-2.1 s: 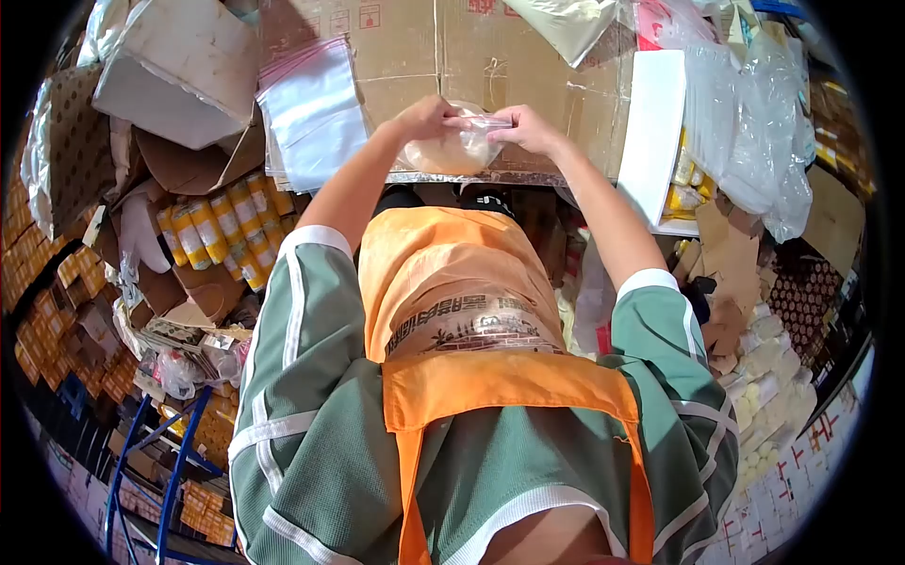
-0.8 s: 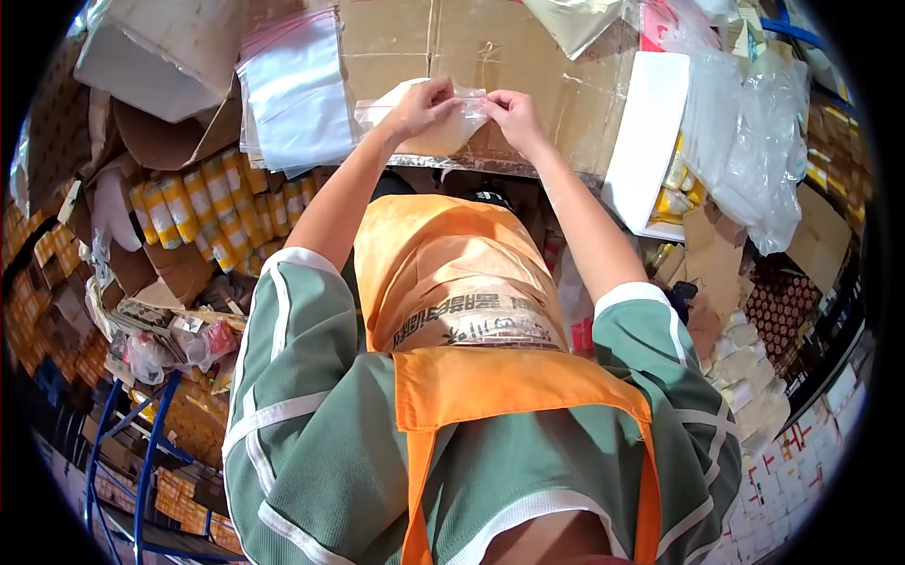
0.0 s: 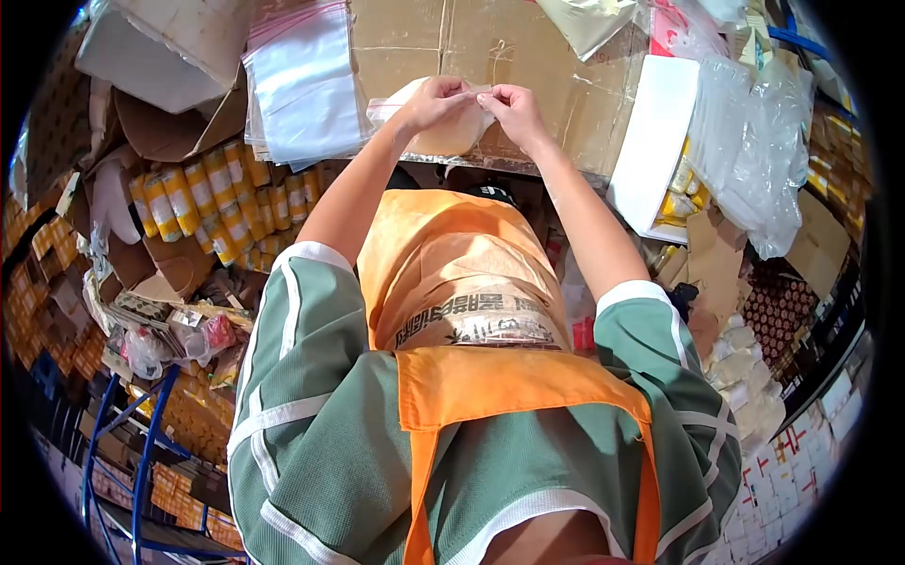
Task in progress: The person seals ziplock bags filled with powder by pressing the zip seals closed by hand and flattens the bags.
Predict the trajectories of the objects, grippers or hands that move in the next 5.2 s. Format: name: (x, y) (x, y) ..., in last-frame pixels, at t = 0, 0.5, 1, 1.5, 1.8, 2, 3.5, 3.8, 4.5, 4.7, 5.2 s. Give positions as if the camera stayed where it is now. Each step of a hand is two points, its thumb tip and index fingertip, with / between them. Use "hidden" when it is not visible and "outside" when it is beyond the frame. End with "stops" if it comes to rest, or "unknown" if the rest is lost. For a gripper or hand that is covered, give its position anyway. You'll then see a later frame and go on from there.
ziplock bag of cream-colored powder: (438, 121) (437, 122) (437, 120) (437, 116) (424, 114) (419, 113) (421, 113) (426, 110) (427, 111) (438, 115) (438, 116)
left hand: (473, 95)/(469, 104) (469, 98)/(466, 104) (471, 103)/(462, 105) (416, 102)/(407, 103) (348, 114)/(343, 113) (353, 110)/(349, 111) (365, 110)/(361, 110) (361, 108)/(357, 109) (360, 112)/(359, 91) (450, 113)/(449, 99) (435, 103)/(433, 101)
right hand: (480, 96)/(482, 103) (487, 96)/(486, 102) (476, 98)/(475, 106) (486, 98)/(490, 108) (481, 100)/(485, 107) (459, 103)/(461, 97) (400, 111)/(406, 110) (456, 113)/(460, 114) (491, 109)/(495, 105) (472, 108)/(475, 104) (473, 98)/(479, 97)

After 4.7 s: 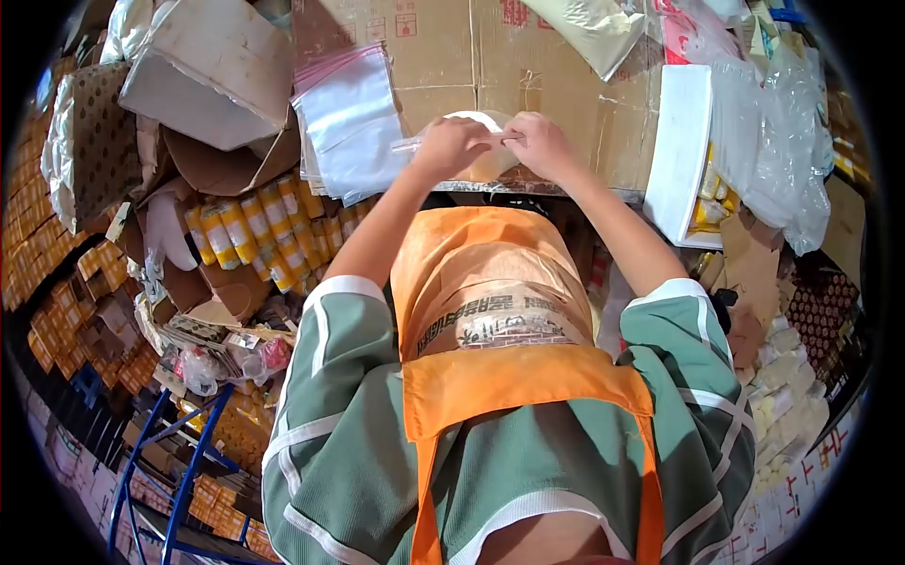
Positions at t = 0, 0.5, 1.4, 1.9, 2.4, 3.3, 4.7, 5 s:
left hand: (489, 147)/(486, 135) (474, 139)/(473, 137) (495, 132)/(491, 128) (511, 134)/(506, 128) (495, 131)/(492, 133) (494, 137)/(488, 135) (421, 146)/(417, 146) (403, 143)/(398, 142)
right hand: (508, 141)/(510, 137) (508, 133)/(512, 130) (502, 130)/(505, 130) (518, 130)/(517, 131) (513, 131)/(515, 129) (506, 133)/(503, 133) (507, 125)/(507, 130) (515, 121)/(515, 128)

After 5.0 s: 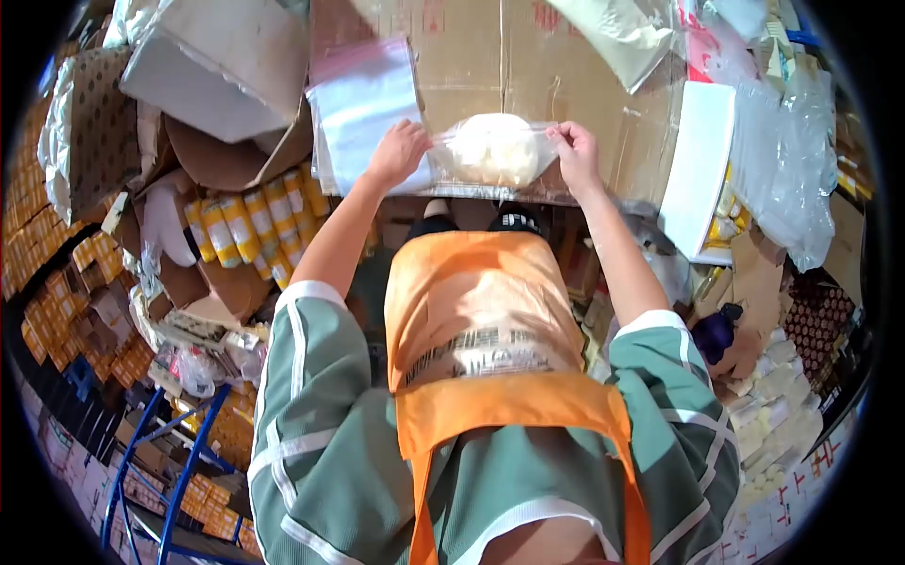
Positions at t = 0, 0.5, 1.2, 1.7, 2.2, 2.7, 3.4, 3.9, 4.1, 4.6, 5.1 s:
ziplock bag of cream-colored powder: (493, 151) (487, 79) (493, 76) (507, 122) (510, 148) stops
left hand: (429, 144)/(423, 143) (462, 66)/(459, 43) (475, 19)/(463, 6) (498, 89)/(492, 78) (510, 94)/(507, 93) (510, 101)/(505, 100) (507, 100)/(503, 97) (509, 100)/(502, 100) stops
right hand: (549, 130)/(548, 137) (490, 87)/(483, 63) (502, 45)/(518, 20) (503, 98)/(511, 85) (520, 94)/(522, 100) (520, 96)/(518, 99) (521, 95)/(519, 95) (519, 94)/(514, 96) (518, 95)/(515, 98) (516, 98)/(519, 100) (525, 94)/(527, 96)

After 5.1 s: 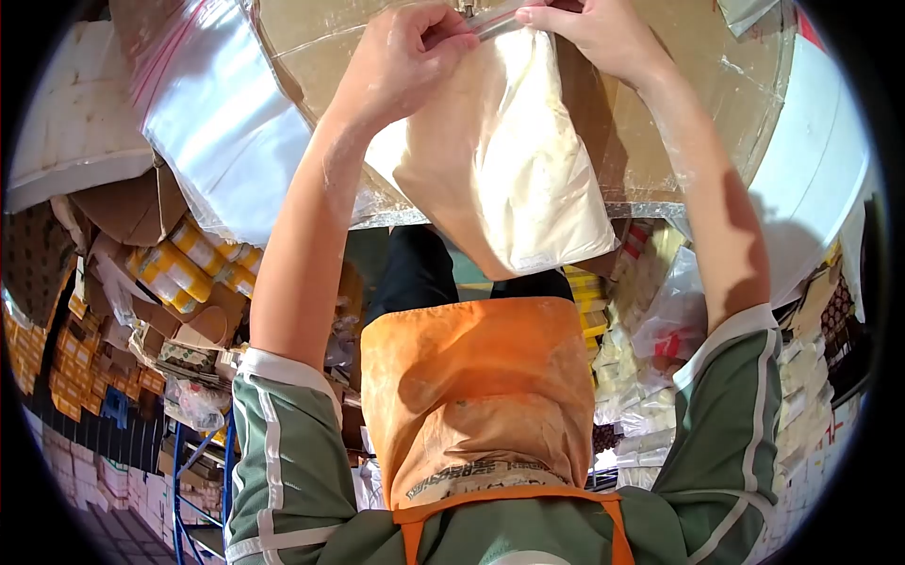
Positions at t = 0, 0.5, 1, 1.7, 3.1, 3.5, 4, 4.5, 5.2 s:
ziplock bag of cream-colored powder: (492, 153) (492, 151) (471, 151) (472, 152) (459, 157) (461, 156) (459, 157) (467, 156) (457, 158)
left hand: (469, 41)/(459, 39) (480, 44)/(472, 36) (357, 110)/(352, 110) (384, 103)/(373, 92) (544, 202)/(560, 145) (461, 155)/(468, 94) (391, 102)/(381, 66) (394, 94)/(392, 79) (376, 106)/(370, 99)
right hand: (524, 15)/(529, 19) (526, 29)/(530, 30) (542, 18)/(548, 21) (476, 43)/(483, 40) (429, 69)/(442, 57) (433, 55)/(441, 47) (416, 66)/(427, 58) (412, 73)/(418, 65) (405, 78)/(415, 69)

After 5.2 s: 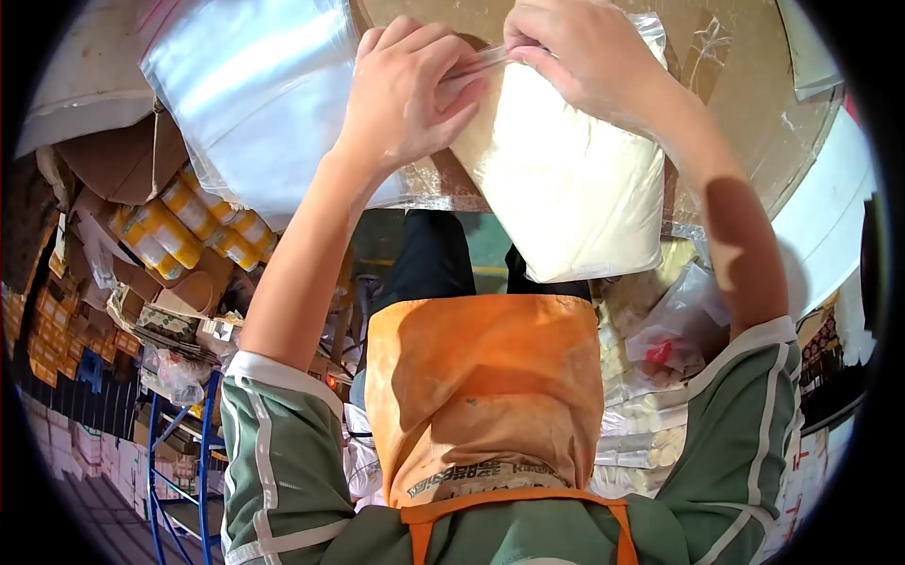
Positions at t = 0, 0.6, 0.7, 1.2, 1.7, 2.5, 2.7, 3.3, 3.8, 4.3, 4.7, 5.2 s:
ziplock bag of cream-colored powder: (557, 155) (549, 155) (549, 155) (552, 156) (553, 157) (558, 164) (567, 157) (594, 153) (586, 161) (629, 214) (670, 271) hidden
left hand: (468, 75)/(464, 65) (469, 75)/(464, 66) (478, 73)/(474, 61) (481, 66)/(476, 58) (485, 64)/(472, 57) (449, 69)/(442, 68) (413, 58)/(401, 56) (577, 212)/(603, 163) (518, 243)/(512, 227) (615, 258)/(617, 238) (667, 317)/(680, 285) unknown
right hand: (519, 53)/(529, 46) (507, 59)/(517, 49) (509, 58)/(515, 48) (511, 63)/(519, 52) (526, 58)/(534, 51) (583, 60)/(596, 45) (636, 62)/(652, 52) (592, 193)/(613, 137) (644, 139)/(667, 85) (620, 157)/(607, 113) (653, 179)/(644, 172) unknown

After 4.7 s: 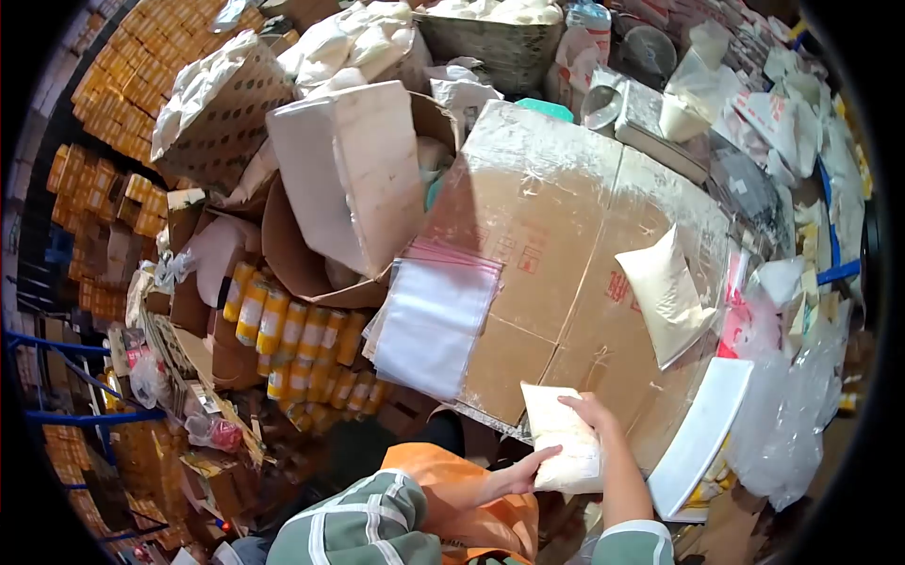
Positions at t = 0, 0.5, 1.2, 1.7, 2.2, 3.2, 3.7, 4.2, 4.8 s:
ziplock bag of cream-colored powder: (566, 438) (324, 77) hidden hidden hidden hidden hidden hidden hidden
empty clear ziplock bag: (436, 319) (436, 319) (436, 319) (439, 317) (476, 481) (335, 374) (293, 372) (359, 458) (520, 507)
left hand: (561, 445)/(573, 449) (292, 126)/(309, 113) (433, 356)/(436, 331) (444, 357)/(448, 350) (414, 499)/(441, 502) (256, 324)/(262, 324) (274, 399)/(292, 406) (387, 479)/(379, 477) (593, 524)/(577, 524)
right hand: (558, 397)/(558, 403) (313, 30)/(336, 14) (509, 455)/(509, 453) (528, 476)/(521, 473) (518, 504)/(523, 452) (352, 427)/(355, 399) (295, 422)/(289, 396) (374, 502)/(375, 486) (590, 524)/(578, 522)

